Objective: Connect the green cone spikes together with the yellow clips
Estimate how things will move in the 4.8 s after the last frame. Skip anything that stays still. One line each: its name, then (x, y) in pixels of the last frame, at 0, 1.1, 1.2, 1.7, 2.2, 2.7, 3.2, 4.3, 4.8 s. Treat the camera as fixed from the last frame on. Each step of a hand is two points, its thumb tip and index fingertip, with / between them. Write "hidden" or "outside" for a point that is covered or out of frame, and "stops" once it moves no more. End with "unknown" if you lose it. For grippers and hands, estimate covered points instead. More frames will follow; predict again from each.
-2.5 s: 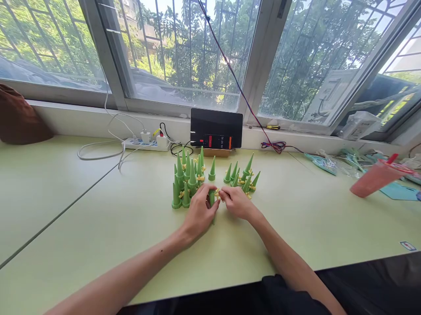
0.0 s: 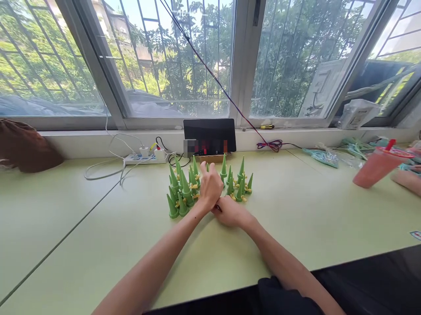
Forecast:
green cone spike: hidden (210, 157) (210, 163) (210, 185) (211, 203) (210, 201) (210, 200) (210, 195) (211, 193)
small yellow clip: hidden hidden hidden hidden hidden (220, 199) (220, 203) (215, 191) (215, 191)
left hand: (216, 173)/(217, 165) (219, 169)/(222, 155) (218, 178)/(221, 166) (215, 208)/(219, 205) (213, 209)/(207, 197) (213, 210)/(211, 204) (213, 208)/(210, 210) (213, 204)/(212, 208) (217, 201)/(217, 203)
right hand: (214, 210)/(216, 216) (216, 204)/(217, 210) (218, 202)/(217, 206) (220, 203)/(211, 197) (219, 203)/(213, 194) (222, 203)/(217, 200) (221, 203)/(222, 204) (218, 191)/(220, 196) (216, 192)/(219, 197)

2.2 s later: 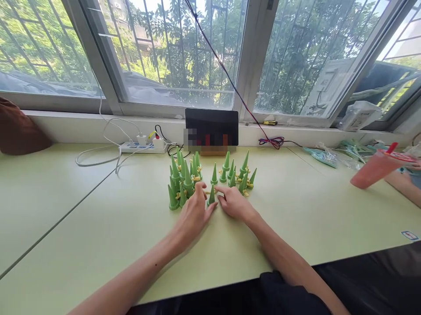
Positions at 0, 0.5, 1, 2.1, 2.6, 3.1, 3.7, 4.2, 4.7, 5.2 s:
green cone spike: (212, 196) (210, 194) (210, 193) (211, 188) stops
small yellow clip: hidden (220, 193) (220, 197) (217, 184) (217, 184) (217, 183) (216, 187) stops
left hand: (213, 202)/(208, 190) (213, 203)/(211, 197) (213, 201)/(210, 204) (214, 197)/(212, 201) (219, 194)/(218, 197) (220, 194)/(215, 191) (216, 191)/(213, 189) (215, 192)/(211, 188) (216, 193)/(211, 190) (218, 195)/(214, 192)
right hand: (220, 196)/(213, 188) (223, 197)/(217, 194) (222, 197)/(222, 197) (220, 184)/(222, 189) (218, 185)/(221, 190) (218, 184)/(221, 189) (218, 187)/(220, 191) (218, 189)/(219, 193) (219, 190)/(220, 194) (219, 189)/(223, 198)

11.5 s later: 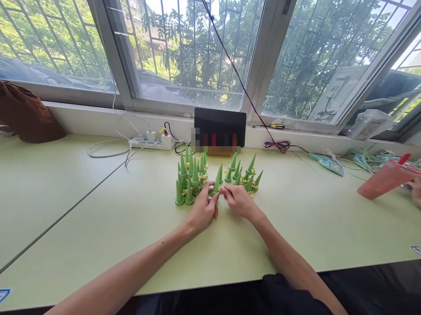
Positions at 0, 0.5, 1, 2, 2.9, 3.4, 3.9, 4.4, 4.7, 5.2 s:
left hand: (220, 194)/(218, 187) (219, 188)/(219, 188) (217, 187)/(218, 197) (220, 195)/(217, 184) (220, 197)/(218, 185) (219, 197)/(220, 186) (219, 194)/(218, 180) stops
right hand: (223, 189)/(228, 199) (224, 188)/(219, 186) (224, 190)/(218, 192) (223, 191)/(220, 196) (222, 192)/(226, 202) stops

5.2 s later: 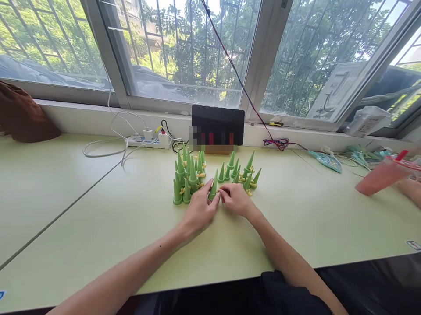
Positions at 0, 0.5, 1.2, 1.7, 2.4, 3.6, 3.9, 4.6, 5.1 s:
small yellow clip: hidden hidden (223, 192) (223, 191) (223, 191) (220, 195) (222, 183) stops
left hand: (220, 193)/(214, 179) (219, 194)/(214, 183) (217, 196)/(210, 203) (218, 200)/(208, 205) (220, 202)/(209, 204) (220, 199)/(217, 194) (218, 199)/(218, 197) (218, 190)/(218, 184) (218, 189)/(220, 184)
right hand: (221, 191)/(225, 201) (222, 193)/(221, 200) (223, 192)/(220, 197) (222, 193)/(219, 197) (223, 192)/(220, 197) (223, 182)/(224, 192) (223, 180)/(225, 190) (225, 179)/(226, 189) (221, 182)/(221, 189)

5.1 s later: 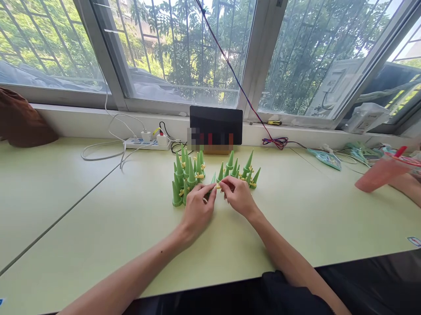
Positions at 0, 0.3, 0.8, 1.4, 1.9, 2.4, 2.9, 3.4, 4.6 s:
right hand: (220, 183)/(220, 189) (221, 183)/(220, 188) (219, 186)/(218, 186) (219, 184)/(222, 193) (218, 188)/(219, 191) (217, 188)/(219, 189) (217, 186)/(220, 188) (218, 183)/(224, 197) (216, 190)/(221, 198)

